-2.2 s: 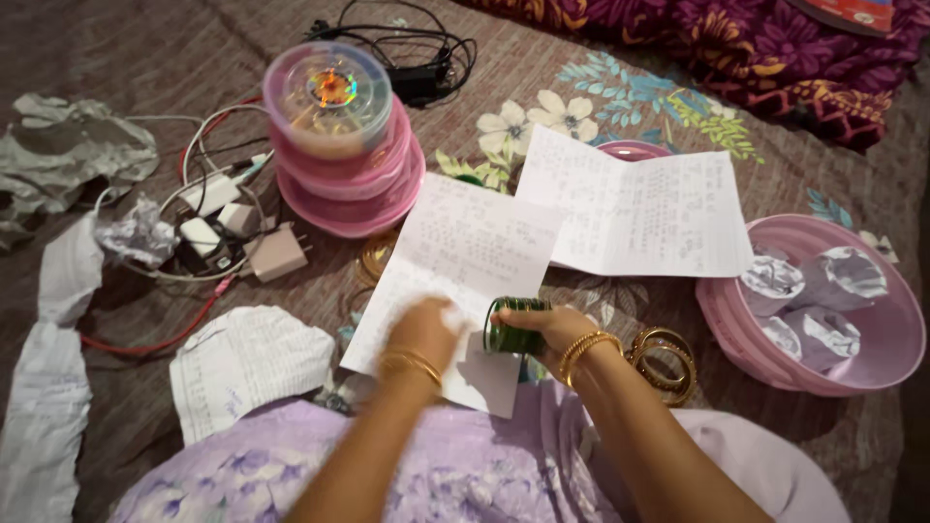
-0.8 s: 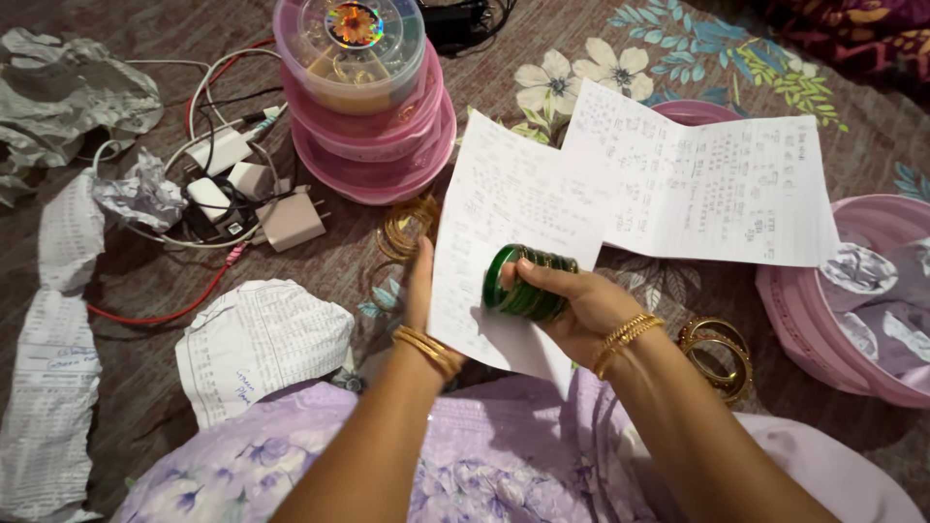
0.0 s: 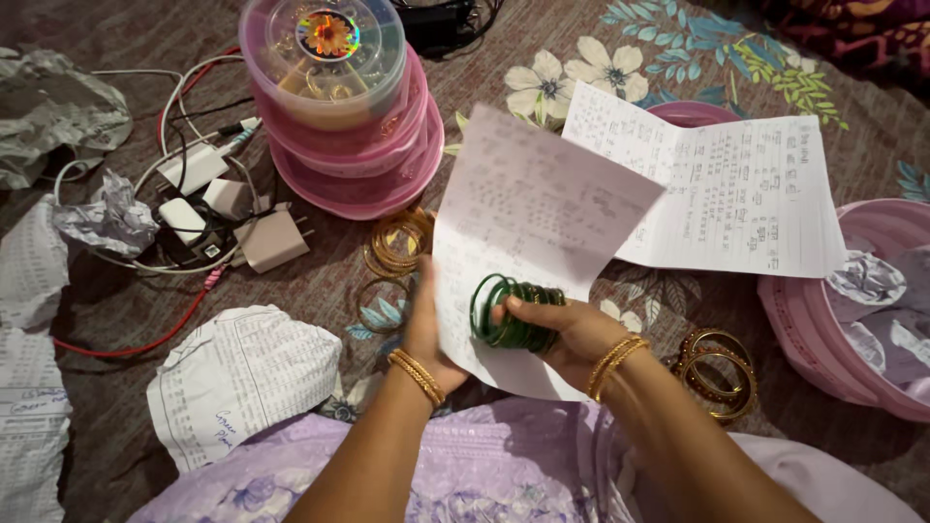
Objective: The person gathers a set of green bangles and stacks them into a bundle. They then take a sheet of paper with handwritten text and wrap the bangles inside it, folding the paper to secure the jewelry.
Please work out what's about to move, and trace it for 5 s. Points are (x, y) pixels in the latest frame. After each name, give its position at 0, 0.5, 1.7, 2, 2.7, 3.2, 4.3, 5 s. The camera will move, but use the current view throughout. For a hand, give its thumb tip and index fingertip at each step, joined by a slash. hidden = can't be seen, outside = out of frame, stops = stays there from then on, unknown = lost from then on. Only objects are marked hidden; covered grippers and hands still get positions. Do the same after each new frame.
stack of green and gold bangles: (516, 314) (534, 308) (529, 305) (527, 304) (521, 299) (519, 299) (521, 299) (530, 293)
sheet of handwritten paper: (535, 244) (552, 238) (567, 285) (521, 264) (510, 227) (506, 235) (525, 233) (522, 228)
left hand: (426, 260)/(481, 263) (495, 310)/(508, 291) (510, 314)/(522, 295) (500, 309)/(509, 284) (493, 296)/(519, 278) (492, 295)/(515, 267) (484, 284)/(516, 277) (493, 289)/(509, 268)
right hand: (514, 298)/(503, 303) (524, 293)/(513, 299) (519, 312)/(509, 300) (511, 312)/(509, 311) (548, 275)/(548, 293) (535, 280)/(554, 262) (537, 349)/(517, 260) (502, 348)/(515, 254)

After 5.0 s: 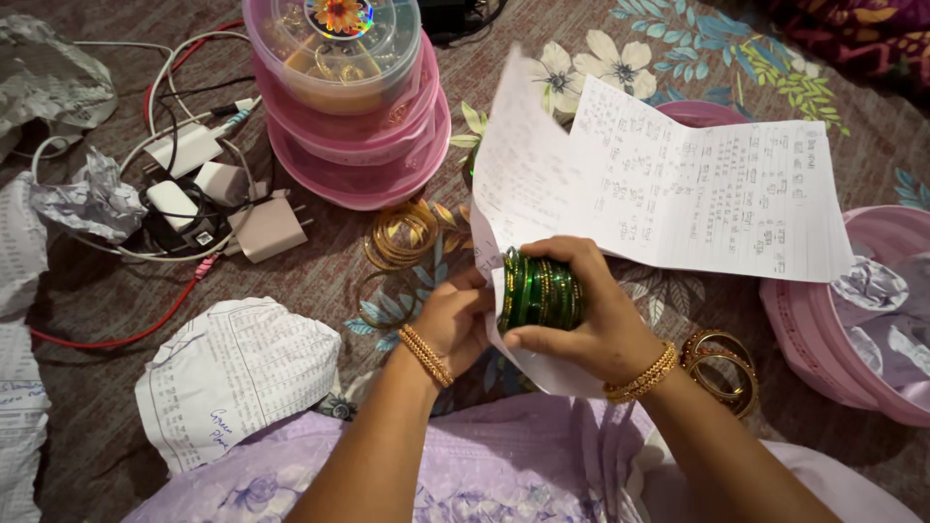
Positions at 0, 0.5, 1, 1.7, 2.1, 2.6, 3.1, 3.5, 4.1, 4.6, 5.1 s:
stack of green and gold bangles: (542, 292) (547, 293) (547, 294) (547, 299) (535, 296) (557, 304) (550, 304) (537, 298) (524, 320) stops
sheet of handwritten paper: (530, 225) (520, 223) (529, 219) (539, 228) (529, 230) (547, 230) (561, 235) (549, 244) (538, 246) (539, 255) (540, 280)
left hand: (499, 286)/(515, 265) (509, 287)/(530, 268) (515, 283)/(530, 269) (522, 281)/(539, 269) (515, 286)/(530, 272) (506, 297)/(534, 288) (509, 292)/(544, 298) (489, 252)/(514, 279) (470, 305)/(471, 304) (475, 300)/(482, 303) (456, 283)/(481, 281)
right hand: (512, 347)/(528, 251) (517, 342)/(535, 256) (514, 331)/(535, 260) (557, 277)/(554, 245) (582, 273)/(570, 262) (562, 330)/(543, 329) (525, 336)/(523, 337) (520, 302)/(511, 304) (507, 315)/(501, 316) (519, 304)/(506, 312) (521, 308)/(514, 310)

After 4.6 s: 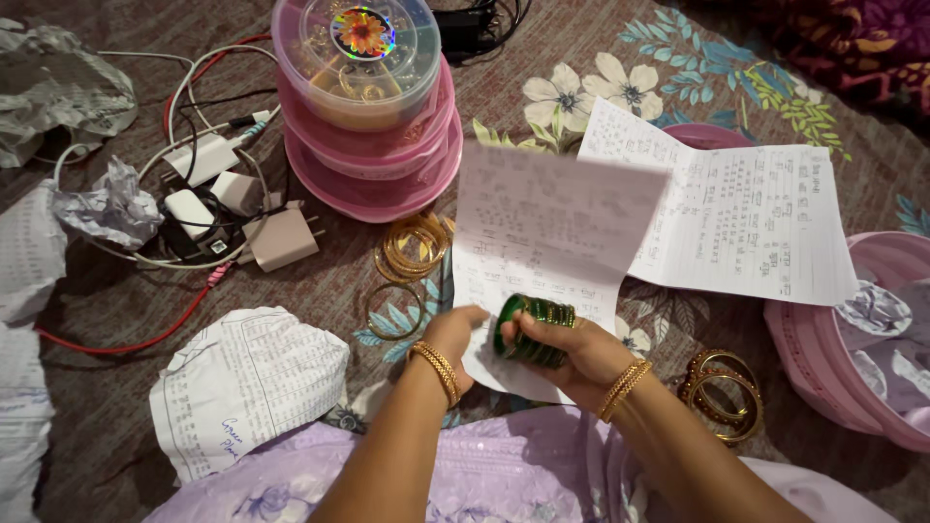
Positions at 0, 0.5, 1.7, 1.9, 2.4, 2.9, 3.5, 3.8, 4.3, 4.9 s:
sheet of handwritten paper: (545, 266) (545, 291) (563, 279) (578, 264) (585, 247) (565, 230) (577, 233) (579, 236) (573, 224) (584, 242)
left hand: (480, 310)/(486, 313) (462, 293)/(487, 291) (514, 332)/(523, 326) (517, 318)/(526, 320) (525, 320)/(531, 306) (528, 322)/(542, 300) (529, 327)/(544, 301) (529, 316)/(552, 295) (523, 311)/(544, 294) (523, 330)/(540, 302)
right hand: (527, 316)/(513, 323) (529, 320)/(521, 322) (526, 328)/(516, 328) (532, 333)/(522, 332) (536, 328)/(517, 331) (553, 314)/(529, 327) (592, 395)/(573, 272) (569, 379)/(546, 272) (576, 396)/(557, 266) (643, 280)/(610, 279)

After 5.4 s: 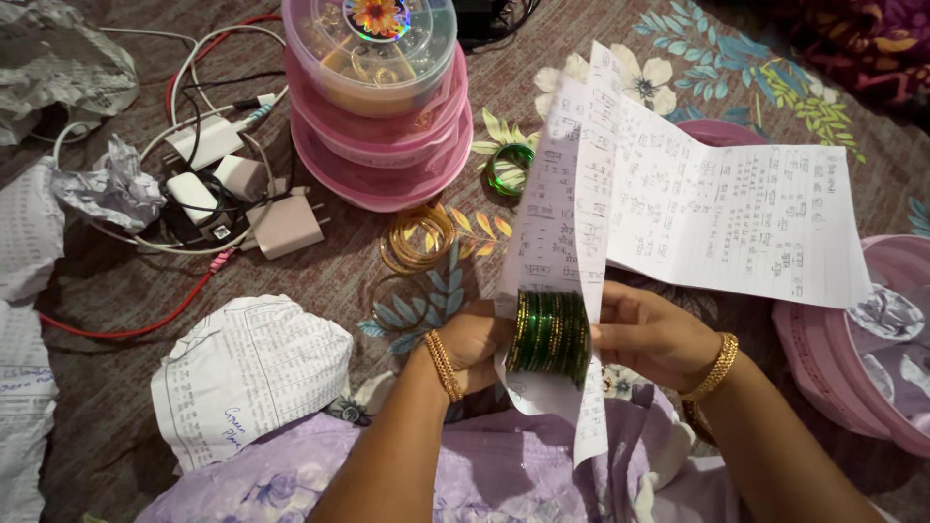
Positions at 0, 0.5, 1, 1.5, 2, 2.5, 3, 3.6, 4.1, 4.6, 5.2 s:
stack of green and gold bangles: (549, 334) (543, 348) (545, 362) (538, 371) (533, 378) (549, 317) (588, 253) (554, 266) (577, 267) (548, 276) (548, 291)
sheet of handwritten paper: (567, 254) (601, 272) (608, 331) (546, 380) (581, 362) (593, 285) (641, 240) (621, 254) (628, 255) (610, 247) (566, 309)
left hand: (540, 327)/(555, 315) (527, 347)/(545, 327) (523, 358)/(546, 338) (518, 356)/(534, 351) (526, 335)/(547, 339) (522, 295)/(551, 296) (565, 283)/(535, 224) (554, 293)/(514, 240) (577, 335)/(540, 238) (543, 301)/(512, 248) (533, 308)/(517, 254)
right hand: (591, 332)/(557, 300) (592, 323)/(575, 290) (601, 305)/(575, 280) (506, 329)/(496, 301) (523, 320)/(511, 306) (598, 281)/(584, 281) (601, 268)/(582, 267) (560, 298)/(551, 286) (592, 295)/(575, 287) (539, 311)/(548, 277) (525, 359)/(549, 262)

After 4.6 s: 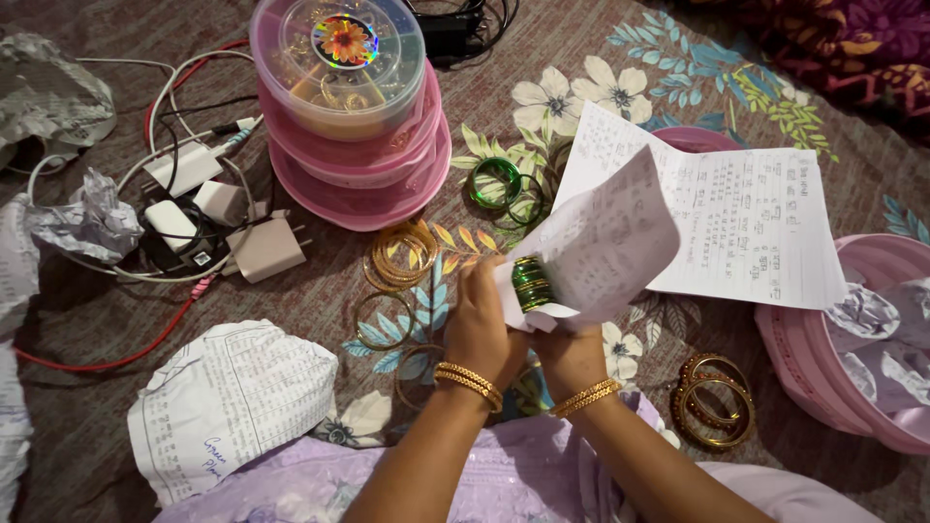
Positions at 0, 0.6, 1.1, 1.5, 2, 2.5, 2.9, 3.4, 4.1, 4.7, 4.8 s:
sheet of handwritten paper: (593, 254) (552, 317) (506, 300) (548, 295) (574, 272) (559, 271) (551, 263) (541, 279) (539, 293) (516, 310) (514, 309)
left hand: (529, 310)/(496, 258) (519, 317)/(502, 263) (530, 331)/(531, 280) (502, 313)/(508, 272) (535, 314)/(529, 273) (516, 313)/(513, 276) (524, 300)/(505, 261) (524, 299)/(479, 266) (543, 311)/(490, 273) (513, 295)/(497, 266) (513, 300)/(493, 270)
right hand: (526, 319)/(534, 285) (513, 369)/(533, 271) (515, 367)/(523, 263) (561, 296)/(553, 269) (566, 302)/(554, 284) (571, 303)/(535, 276) (559, 281)/(544, 262) (551, 289)/(558, 268) (548, 287)/(550, 269) (537, 326)/(518, 289) (532, 323)/(512, 287)

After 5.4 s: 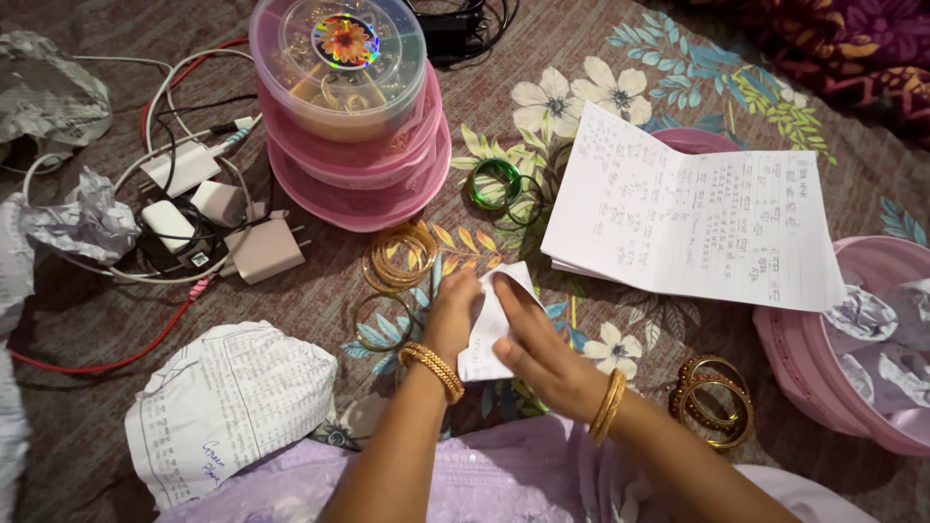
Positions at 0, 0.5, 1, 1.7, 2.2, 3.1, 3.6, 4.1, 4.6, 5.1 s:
sheet of handwritten paper: (494, 323) (501, 320) (499, 325) (512, 330) (506, 335) (559, 281) (563, 292) (554, 293) (541, 302) (534, 303)
left hand: (478, 269)/(485, 260) (505, 285)/(501, 283) (480, 290)/(494, 287) (489, 303)/(508, 289) (487, 306)/(494, 282) (544, 298)/(527, 252) (556, 332)/(531, 262) (532, 315)/(512, 261) (526, 327)/(521, 264) (536, 326)/(512, 264)
right hand: (503, 347)/(501, 282) (482, 366)/(505, 282) (503, 372)/(506, 290) (518, 354)/(514, 295) (504, 363)/(505, 305) (553, 291)/(569, 264) (559, 317)/(562, 259) (610, 257)/(541, 246) (575, 315)/(548, 265) (562, 318)/(553, 261)

